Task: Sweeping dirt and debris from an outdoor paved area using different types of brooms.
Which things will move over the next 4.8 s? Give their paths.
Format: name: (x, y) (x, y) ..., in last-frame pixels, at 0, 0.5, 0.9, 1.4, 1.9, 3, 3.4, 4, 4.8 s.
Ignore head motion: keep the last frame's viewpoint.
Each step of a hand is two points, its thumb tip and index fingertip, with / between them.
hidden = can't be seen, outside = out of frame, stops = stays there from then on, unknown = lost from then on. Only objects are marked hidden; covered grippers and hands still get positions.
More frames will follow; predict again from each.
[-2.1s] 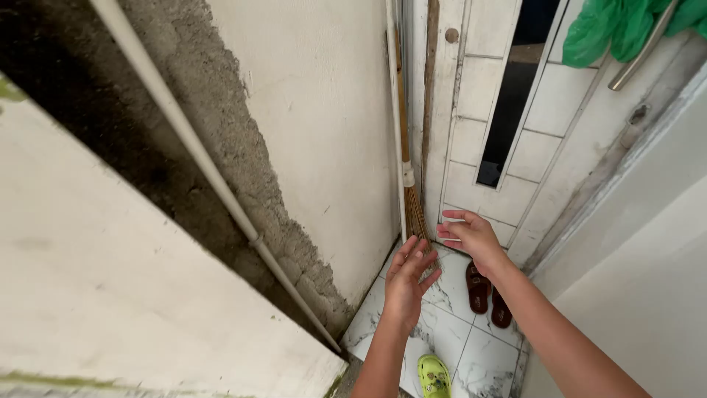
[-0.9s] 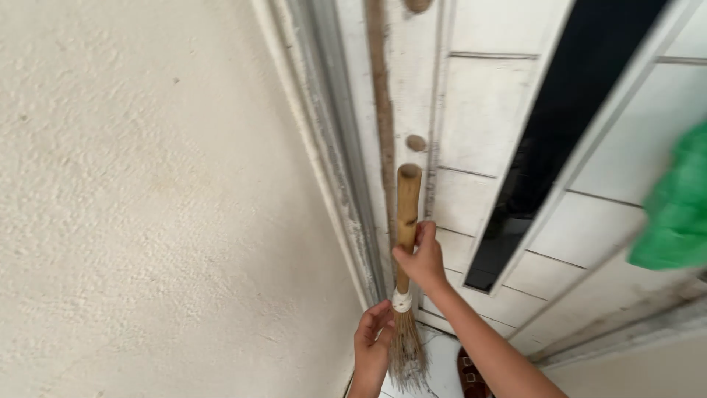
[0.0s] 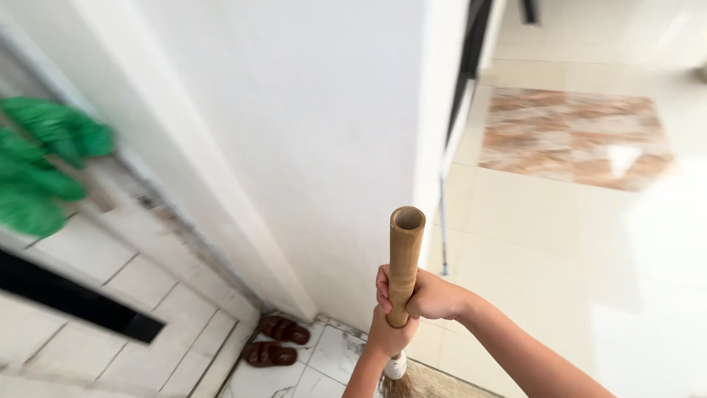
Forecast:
stick broom with bamboo handle: (398, 318) outside outside outside hidden hidden hidden outside outside
left hand: (417, 313)/(416, 304) outside outside outside outside unknown
right hand: (417, 312)/(390, 295) outside outside outside outside unknown

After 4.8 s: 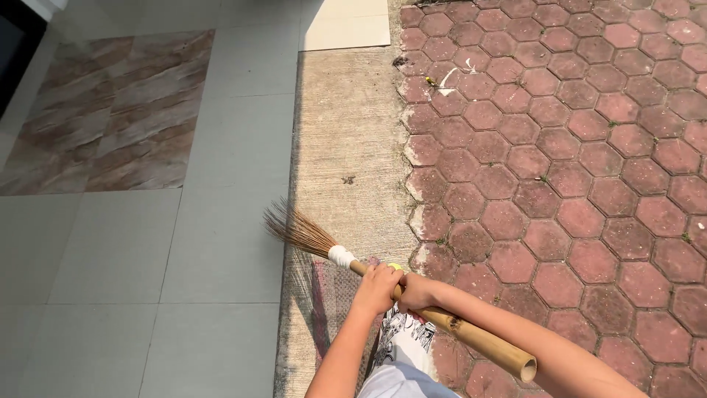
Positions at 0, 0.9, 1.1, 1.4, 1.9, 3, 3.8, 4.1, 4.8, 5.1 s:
stick broom with bamboo handle: (367, 272) (441, 141) (510, 85) (532, 23) (425, 44) (340, 48) (385, 50) (425, 69) (493, 55) outside
left hand: (392, 293)/(399, 282) (431, 127)/(432, 116) (466, 96)/(465, 86) (495, 83)/(493, 76) (438, 73)/(432, 62) (360, 70)/(360, 56) (402, 73)/(404, 60) (442, 87)/(443, 75) (515, 73)/(513, 61) (558, 29)/(569, 10)
right hand: (404, 310)/(399, 299) (474, 163)/(465, 163) (537, 98)/(532, 100) (549, 49)/(546, 46) (446, 62)/(437, 65) (357, 67)/(354, 72) (405, 70)/(405, 71) (444, 83)/(440, 85) (524, 63)/(515, 68) (561, 23)/(568, 21)

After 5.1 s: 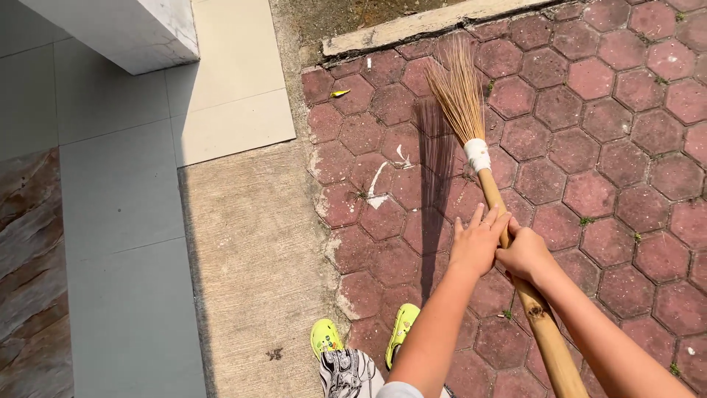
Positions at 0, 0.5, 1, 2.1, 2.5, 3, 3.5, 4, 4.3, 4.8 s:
stick broom with bamboo handle: (489, 189) (456, 216) (277, 192) (203, 198) (316, 186) (173, 178) (276, 134) (388, 126) (385, 134) (447, 68)
left hand: (494, 248)/(506, 215) (469, 271)/(476, 238) (305, 246)/(309, 219) (227, 243)/(228, 219) (308, 233)/(317, 216) (188, 218)/(195, 188) (227, 190)/(233, 162) (266, 185)/(278, 157) (308, 173)/(321, 147) (341, 142)/(356, 119)
right hand: (497, 253)/(508, 227) (474, 271)/(477, 244) (301, 255)/(304, 238) (225, 249)/(239, 228) (301, 244)/(327, 225) (188, 219)/(199, 201) (276, 180)/(297, 154) (391, 166)/(401, 151) (404, 185)/(411, 150) (453, 116)/(456, 103)

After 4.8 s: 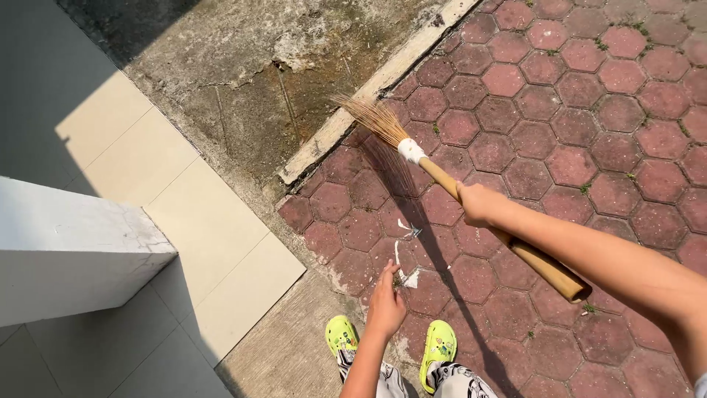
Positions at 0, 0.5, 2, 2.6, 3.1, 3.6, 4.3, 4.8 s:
stick broom with bamboo handle: (440, 177) (394, 220) (314, 153) (299, 122) (380, 191) (374, 117) (388, 54) (391, 43)
left hand: (396, 294)/(396, 266) (345, 253)/(363, 228) (296, 207)/(301, 202) (294, 167)/(298, 163) (354, 213)/(359, 214) (369, 167)/(377, 162) (390, 95)/(393, 91) (379, 73)/(380, 73)
right hand: (473, 215)/(465, 200) (415, 253)/(411, 240) (257, 220)/(296, 202) (268, 182)/(286, 168) (323, 204)/(337, 203) (347, 182)/(373, 168) (378, 109)/(396, 95) (358, 62)/(368, 65)

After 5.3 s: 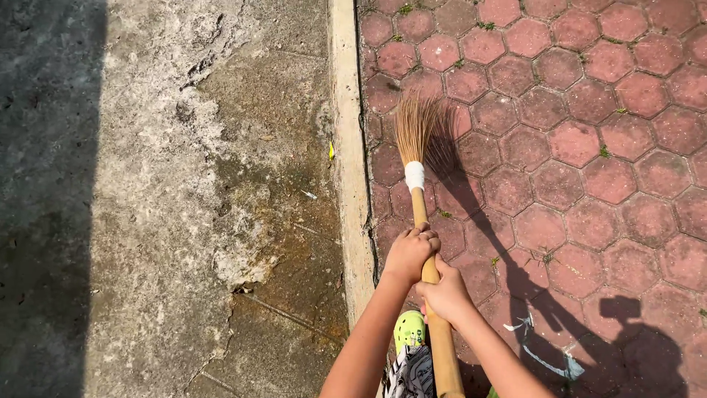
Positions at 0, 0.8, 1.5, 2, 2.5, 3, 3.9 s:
stick broom with bamboo handle: (420, 208) (524, 215) (569, 188) (515, 150) (376, 43) (367, 44) (388, 19)
left hand: (423, 255)/(429, 249) (531, 288)/(546, 272) (595, 258)/(603, 235) (528, 192)/(530, 188) (428, 92)/(427, 82) (413, 72)/(412, 62) (440, 51)/(439, 46)
right hand: (418, 288)/(425, 249) (523, 309)/(525, 291) (605, 276)/(598, 265) (528, 208)/(529, 202) (434, 107)/(424, 96) (424, 89)/(420, 87) (448, 62)/(439, 59)

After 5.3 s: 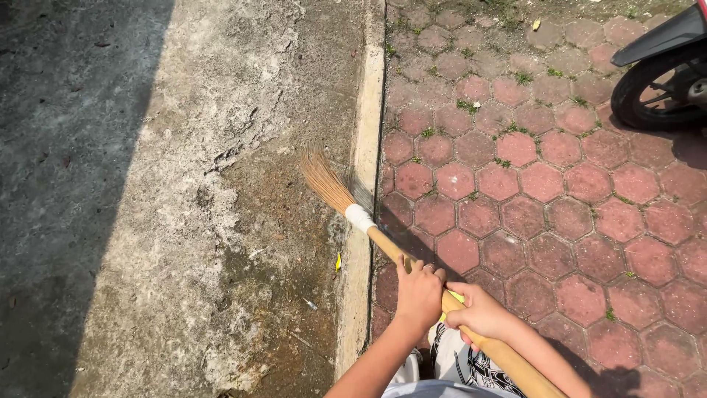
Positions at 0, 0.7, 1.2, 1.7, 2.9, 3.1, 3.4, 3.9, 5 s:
stick broom with bamboo handle: (384, 243) (449, 136) outside outside outside outside outside outside outside
left hand: (439, 289)/(437, 282) (474, 169)/(474, 164) (556, 15)/(554, 11) outside outside outside outside outside outside
right hand: (445, 322)/(433, 300) (484, 178)/(485, 176) (553, 11)/(550, 16) outside outside outside outside outside outside

